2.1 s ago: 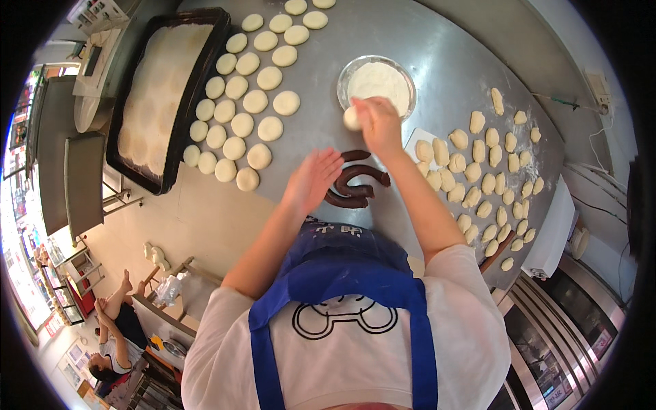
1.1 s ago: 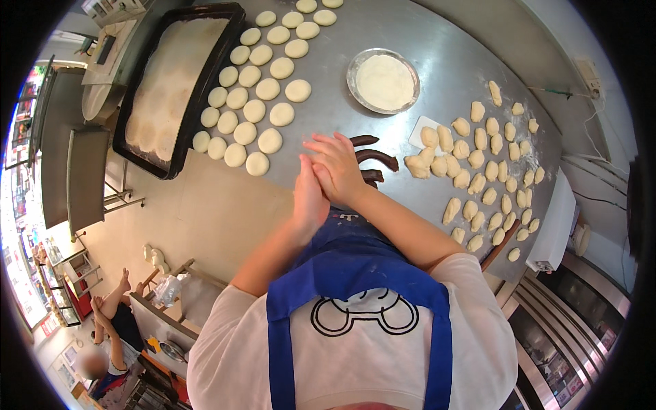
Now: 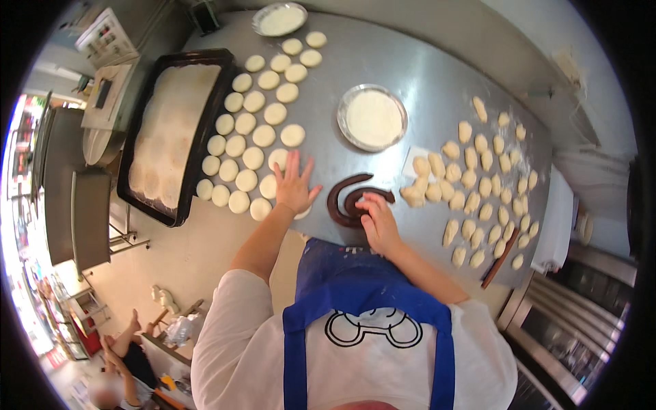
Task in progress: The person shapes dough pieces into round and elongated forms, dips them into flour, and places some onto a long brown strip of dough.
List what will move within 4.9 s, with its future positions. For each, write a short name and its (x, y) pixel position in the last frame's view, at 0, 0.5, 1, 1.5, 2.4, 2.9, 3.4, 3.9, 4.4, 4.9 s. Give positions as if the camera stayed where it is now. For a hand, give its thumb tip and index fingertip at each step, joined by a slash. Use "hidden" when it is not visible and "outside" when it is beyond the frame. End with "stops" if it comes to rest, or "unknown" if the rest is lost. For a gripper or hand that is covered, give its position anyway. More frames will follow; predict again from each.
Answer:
round white dough bun: (300, 209) (303, 204) (306, 200) (307, 199) (310, 196) (304, 112) stops
pale dough piece: (408, 193) (408, 193) (408, 193) (408, 193) (408, 197) (411, 203) (351, 192) (386, 206) (375, 225) (370, 217)
left hand: (320, 188)/(309, 160) (330, 185)/(310, 161) (313, 208)/(301, 203) (328, 198)/(315, 195) (317, 203)/(306, 197) (304, 118)/(288, 107) (342, 180)/(361, 181) (389, 216)/(396, 202) (367, 210)/(386, 199) (375, 211)/(377, 194)
right hand: (363, 218)/(360, 206) (365, 215)/(360, 207) (362, 214)/(361, 210) (358, 223)/(357, 221) (408, 210)/(411, 191) (411, 211)/(416, 200) (358, 209)/(360, 191) (394, 195)/(383, 180) (375, 211)/(368, 214) (382, 212)/(369, 190)

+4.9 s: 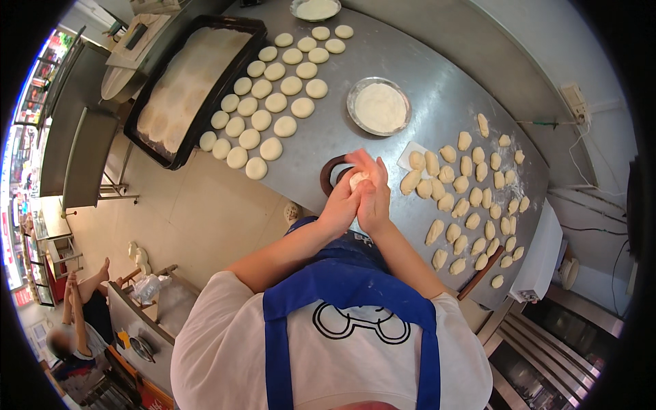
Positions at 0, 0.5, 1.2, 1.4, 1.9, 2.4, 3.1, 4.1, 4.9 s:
pale dough piece: (359, 181) (346, 205) (374, 202) (370, 198) (360, 190) (265, 189) (325, 220) (308, 231) (319, 220)
short brown dough strip: (356, 174) (356, 174) (358, 171) (355, 173) hidden hidden (336, 193) stops
left hand: (364, 179)/(369, 167) (328, 171)/(358, 179) (372, 212)/(372, 180) (368, 208)/(373, 177) (376, 190)/(372, 180) (277, 173)/(282, 170) (326, 202)/(335, 198) (316, 213)/(319, 207) (327, 202)/(327, 198)
right hand: (371, 176)/(361, 155) (341, 178)/(336, 177) (377, 184)/(383, 180) (377, 183)/(382, 184) (413, 164)/(402, 173) (336, 122)/(338, 142) (348, 166)/(340, 173) (332, 198)/(329, 196) (378, 166)/(381, 164)

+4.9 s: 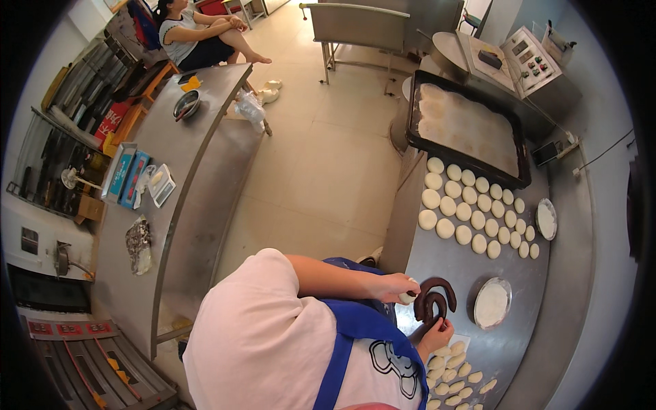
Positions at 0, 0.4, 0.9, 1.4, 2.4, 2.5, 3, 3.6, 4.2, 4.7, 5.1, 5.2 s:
pale dough piece: (409, 292) (413, 301) (423, 281) (421, 290) (411, 286) (409, 286) (410, 289) (408, 289) (423, 270) (436, 281) (434, 277) (429, 276)
small brown dough piece: hidden (427, 297) hidden hidden (417, 283) (415, 284) (415, 285) (414, 287) hidden hidden hidden hidden
left hand: (420, 292)/(421, 290) (433, 285)/(433, 295) (430, 276)/(430, 284) (427, 288)/(430, 292) (421, 275)/(423, 281) (420, 276)/(422, 280) (420, 279)/(421, 283) (417, 283)/(418, 285) (429, 272)/(433, 269) (434, 288)/(444, 284) (430, 280)/(437, 281) (428, 275)/(434, 278)
right hand: (442, 320)/(444, 321) (422, 296)/(425, 297) (473, 296)/(462, 303) (469, 300)/(461, 304) (425, 292)/(435, 283) (437, 310)/(444, 306) (436, 326)/(439, 327) (439, 331)/(439, 332) (428, 285)/(430, 276) (442, 281)/(434, 269) (441, 281)/(438, 268) (432, 278)/(431, 265)

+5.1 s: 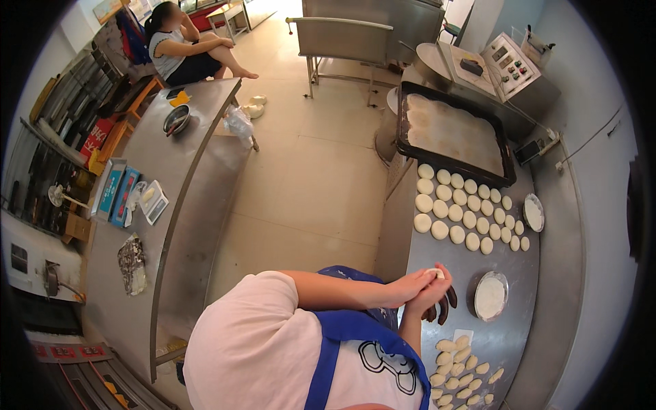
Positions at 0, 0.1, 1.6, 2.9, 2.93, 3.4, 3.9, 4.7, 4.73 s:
pale dough piece: (436, 274) (431, 273) (488, 296) hidden hidden (456, 270) hidden hidden hidden
left hand: (432, 277)/(438, 277) (429, 272)/(436, 275) (451, 288)/(444, 304) (460, 269)/(459, 284) (460, 266)/(460, 283) (454, 265)/(454, 272) (436, 273)/(453, 261) stops
right hand: (443, 276)/(438, 265) (435, 275)/(432, 263) (488, 296)/(488, 294) (462, 278)/(467, 268) (462, 277)/(467, 267) (451, 270)/(461, 264) (447, 314)/(453, 313) (438, 311)/(442, 310) (437, 311)/(441, 311)

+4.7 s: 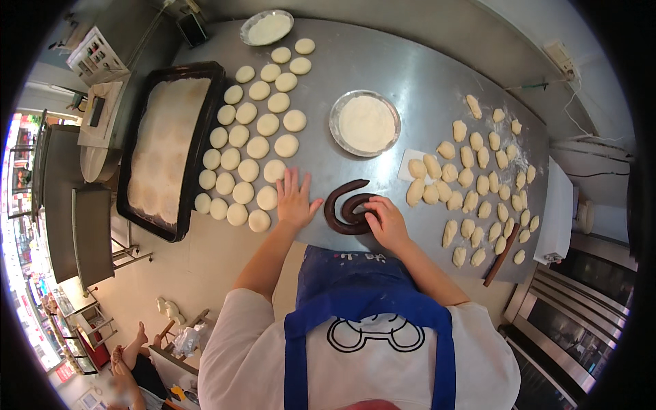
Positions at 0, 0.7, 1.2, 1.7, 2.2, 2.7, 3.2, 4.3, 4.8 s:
pale dough piece: hidden (307, 212) (305, 206) (304, 199) (305, 99) stops
pale dough piece: (417, 168) (417, 168) (417, 168) (417, 168) (417, 168) (411, 178) (381, 204) hidden (363, 230)
left hand: (317, 198)/(307, 172) (314, 206)/(304, 206) (317, 187)/(299, 173) (305, 197)/(294, 191) (298, 106)/(287, 95) (361, 206)/(360, 197) (377, 193)/(383, 186) (354, 220)/(376, 208) (341, 203)/(373, 197)
right hand: (367, 216)/(368, 208) (371, 216)/(369, 215) (375, 216)/(375, 216) (418, 191)/(418, 188) (417, 179)/(422, 165) (409, 186)/(418, 173) (394, 219)/(399, 199) (362, 231)/(363, 231) (366, 217)/(358, 200)

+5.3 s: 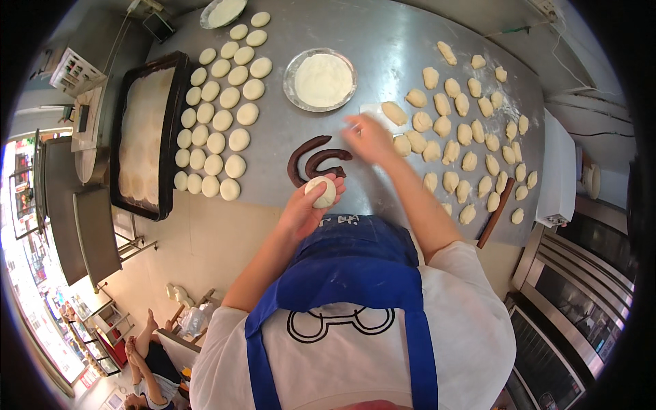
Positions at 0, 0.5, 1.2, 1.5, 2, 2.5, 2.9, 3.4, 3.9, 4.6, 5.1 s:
pale dough piece: (321, 192) (312, 199) (317, 199) (318, 198) (311, 186) (303, 190) (312, 196) (342, 187) (338, 186) (332, 185) (328, 187)
small brown dough piece: hidden hidden hidden hidden hidden hidden hidden hidden (353, 164) (339, 173) (327, 182)
left hand: (324, 182)/(333, 176) (315, 189)/(322, 184) (321, 190)/(326, 185) (323, 189)/(328, 183) (314, 178)/(322, 173) (304, 182)/(310, 175) (311, 186)/(319, 180) (346, 193)/(332, 155) (347, 191)/(340, 154) (331, 173)/(339, 167) (323, 170)/(334, 168)
right hand: (349, 134)/(345, 129) (383, 117)/(382, 117) (382, 119)/(378, 117) (384, 119)/(385, 121) (423, 277)/(426, 278) (413, 247)/(411, 249) (400, 196)/(392, 195) (345, 159)/(347, 150) (351, 166)/(357, 168) (368, 142)/(366, 151) (336, 180)/(338, 161)

